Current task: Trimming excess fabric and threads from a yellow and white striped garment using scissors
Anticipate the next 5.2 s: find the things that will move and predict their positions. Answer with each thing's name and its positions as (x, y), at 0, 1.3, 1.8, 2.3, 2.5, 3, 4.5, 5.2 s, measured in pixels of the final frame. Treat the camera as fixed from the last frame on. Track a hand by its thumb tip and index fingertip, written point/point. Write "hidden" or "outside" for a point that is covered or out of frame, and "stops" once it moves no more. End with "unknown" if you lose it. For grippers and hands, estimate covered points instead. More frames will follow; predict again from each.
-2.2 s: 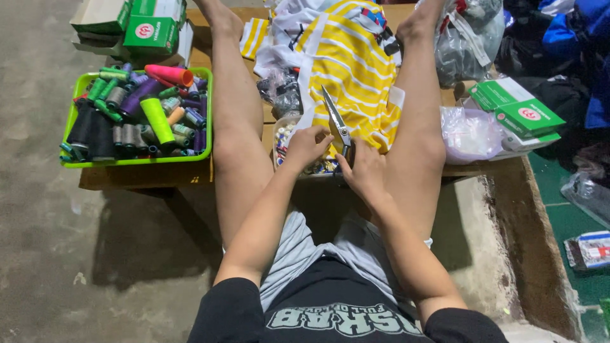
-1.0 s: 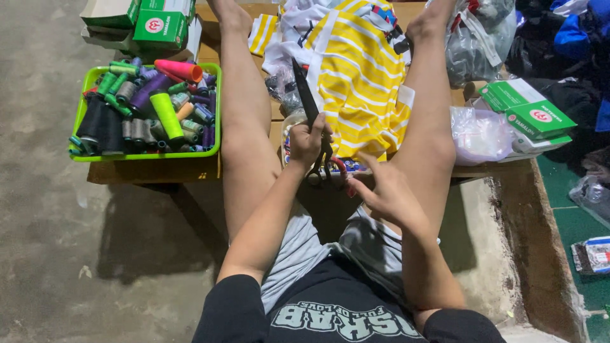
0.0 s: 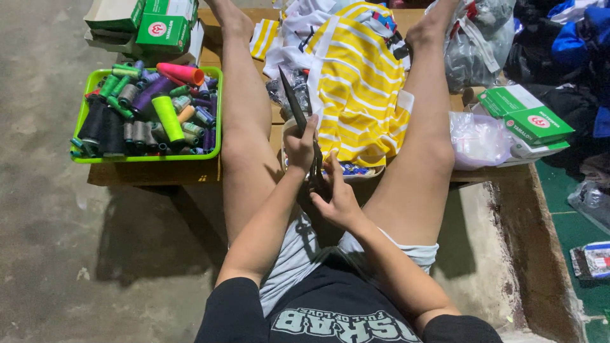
large black scissors: (309, 143) (383, 126) (429, 128) (428, 128) (392, 131) (353, 139) (470, 15) (367, 112)
yellow and white striped garment: (360, 84) (355, 90) (350, 106) (347, 111) (342, 114) (340, 117) (351, 47) (357, 91)
left hand: (316, 114)/(317, 140) (316, 124)/(310, 117) (295, 113)/(284, 99) (284, 115)/(277, 90) (272, 122)/(281, 100) (302, 101)/(305, 91) (263, 53)/(255, 27) (330, 128)/(315, 89)
right hand: (311, 193)/(328, 152) (369, 157)/(385, 151) (392, 149)/(406, 145) (382, 152)/(402, 145) (362, 162)/(378, 148) (340, 173)/(353, 157) (460, 6)/(468, 14) (351, 130)/(353, 129)

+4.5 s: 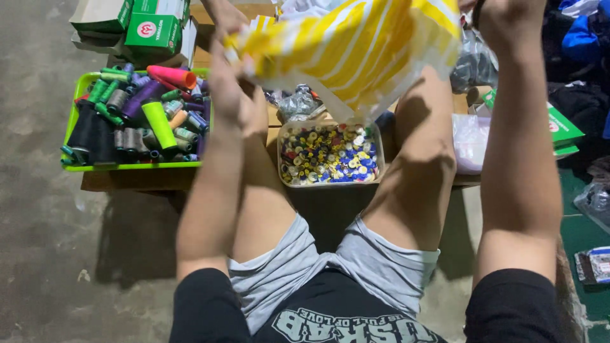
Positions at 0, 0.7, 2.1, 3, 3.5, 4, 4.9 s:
large black scissors: (477, 13) (365, 116) (464, 108) (548, 4) (465, 97) (419, 107) (460, 79)
yellow and white striped garment: (348, 50) (354, 96) (347, 140) (388, 4) (345, 88) (340, 91) (336, 87)
left hand: (253, 58)/(245, 30) (325, 137)/(309, 96) (278, 165)/(275, 125) (266, 26)/outside (300, 155)/(306, 145) (295, 157)/(305, 137) (292, 155)/(300, 131)
right hand: (466, 3)/(474, 13) (349, 136)/(351, 134) (417, 159)/(445, 135) outside (437, 134)/(458, 127) (398, 143)/(422, 135) (442, 111)/(457, 102)

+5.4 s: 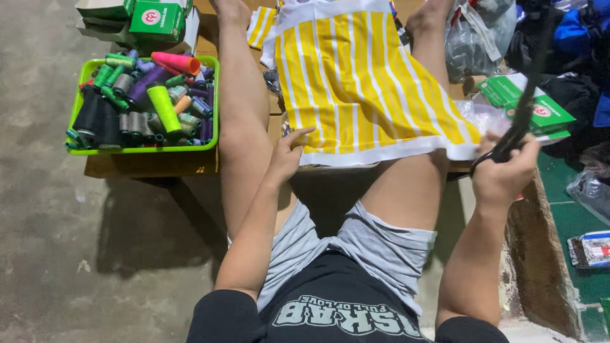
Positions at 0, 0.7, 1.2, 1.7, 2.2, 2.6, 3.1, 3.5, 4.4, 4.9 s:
large black scissors: (526, 103) (364, 156) (360, 161) (363, 160) (361, 162) (360, 163) (360, 164) (357, 162) (337, 200) (338, 199)
left hand: (300, 147)/(316, 131) (317, 154)/(328, 141) (317, 147)/(312, 112) (327, 151)/(335, 132) (306, 143)/(324, 131) (317, 146)/(325, 131) (331, 148)/(333, 131) (329, 145)/(332, 128) (324, 133)/(317, 107) (319, 138)/(317, 111)
right hand: (485, 136)/(513, 133) (352, 198)/(357, 177) (366, 194)/(352, 174) (369, 187)/(354, 173) (367, 189)/(352, 173) (365, 192)/(351, 174) (364, 198)/(354, 178) (360, 194)/(351, 176) (354, 244)/(341, 219) (350, 238)/(336, 212)

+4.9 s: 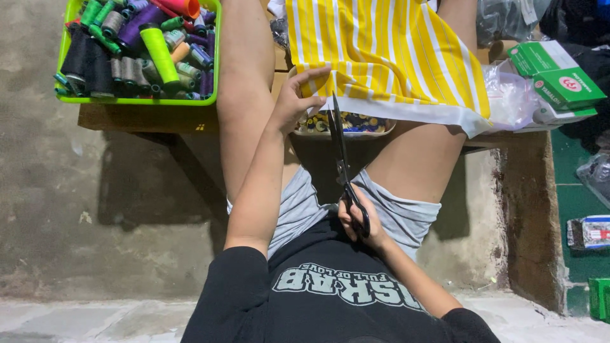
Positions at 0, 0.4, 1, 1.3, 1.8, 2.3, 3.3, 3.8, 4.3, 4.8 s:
large black scissors: (343, 167) (342, 158) (341, 159) (341, 158) (342, 158) (343, 157) (343, 158) (340, 158) (341, 155) (341, 151)
left hand: (327, 99)/(327, 68) (333, 116)/(336, 72) (336, 120)/(337, 68) (336, 122)/(337, 69) (337, 122)/(338, 68) (335, 109)/(339, 73) (330, 104)/(339, 75) (330, 111)/(335, 70) (328, 115)/(335, 68) (328, 119)/(335, 65)
right hand: (352, 207)/(339, 180) (345, 197)/(339, 169) (341, 195)/(339, 172) (339, 195)/(339, 173) (339, 195)/(339, 172) (340, 195)/(340, 173) (342, 199)/(342, 169) (345, 199)/(341, 169) (345, 199)/(344, 168) (345, 195)/(343, 164)

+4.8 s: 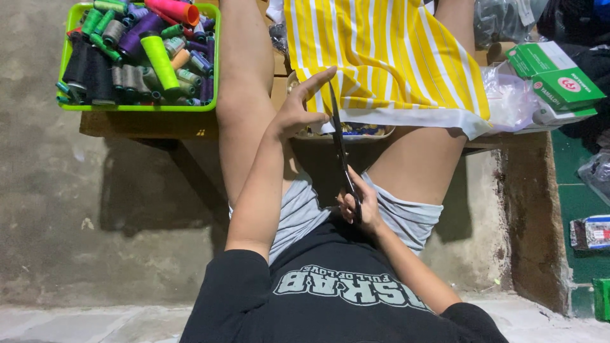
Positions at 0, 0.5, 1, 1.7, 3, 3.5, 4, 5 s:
left hand: (328, 122)/(334, 69) (335, 123)/(334, 62) (338, 126)/(334, 61) (339, 122)/(336, 64) (331, 112)/(327, 63) stops

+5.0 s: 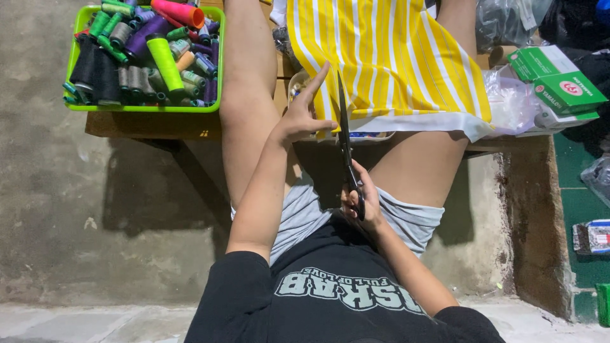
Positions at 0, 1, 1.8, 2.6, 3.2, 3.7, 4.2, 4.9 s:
left hand: (340, 125)/(328, 63) (339, 123)/(328, 64) (332, 102)/(329, 66) (341, 119)/(333, 66) (341, 119)/(332, 66) (340, 119)/(332, 67) (337, 107)/(332, 66) (333, 111)/(333, 70)

